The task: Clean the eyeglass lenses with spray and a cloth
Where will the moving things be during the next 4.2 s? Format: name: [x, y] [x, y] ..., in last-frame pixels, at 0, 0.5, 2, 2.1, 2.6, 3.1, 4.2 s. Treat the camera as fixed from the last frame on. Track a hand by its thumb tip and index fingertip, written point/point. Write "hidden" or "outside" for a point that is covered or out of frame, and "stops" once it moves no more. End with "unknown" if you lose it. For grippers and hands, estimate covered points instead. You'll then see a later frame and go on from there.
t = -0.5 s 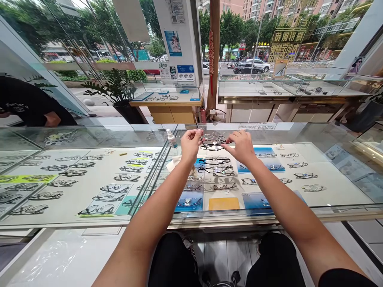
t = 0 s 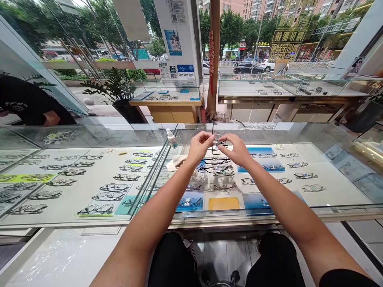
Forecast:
thin dark-framed eyeglasses: [223, 137] [232, 134] [245, 126] [244, 127] [230, 132] [223, 135] [233, 131]
small spray bottle with white cap: [172, 139] [172, 139] [177, 127] [191, 129] [203, 140] [208, 142] [213, 145]
left hand: [217, 135]/[213, 139] [222, 141]/[218, 143] [187, 132]/[183, 130] [199, 133]/[195, 131] [199, 124]/[207, 143] [211, 132]/[211, 143] [222, 140]/[215, 149]
right hand: [218, 146]/[218, 143] [216, 147]/[214, 145] [228, 136]/[226, 138] [228, 134]/[226, 138] [222, 140]/[220, 145] [217, 146]/[216, 152] [226, 135]/[223, 139]

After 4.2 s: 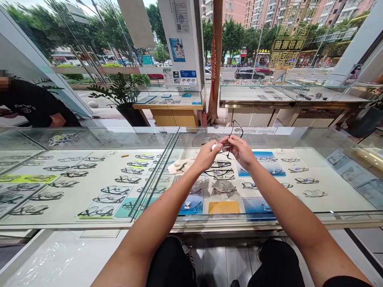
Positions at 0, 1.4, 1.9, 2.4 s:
thin dark-framed eyeglasses: [234, 135] [227, 138] stops
small spray bottle with white cap: [214, 148] [179, 133] [176, 136] [174, 139]
left hand: [223, 143]/[217, 152] [184, 135]/[183, 134] unknown
right hand: [227, 139]/[224, 143] [223, 147]/[222, 152] stops

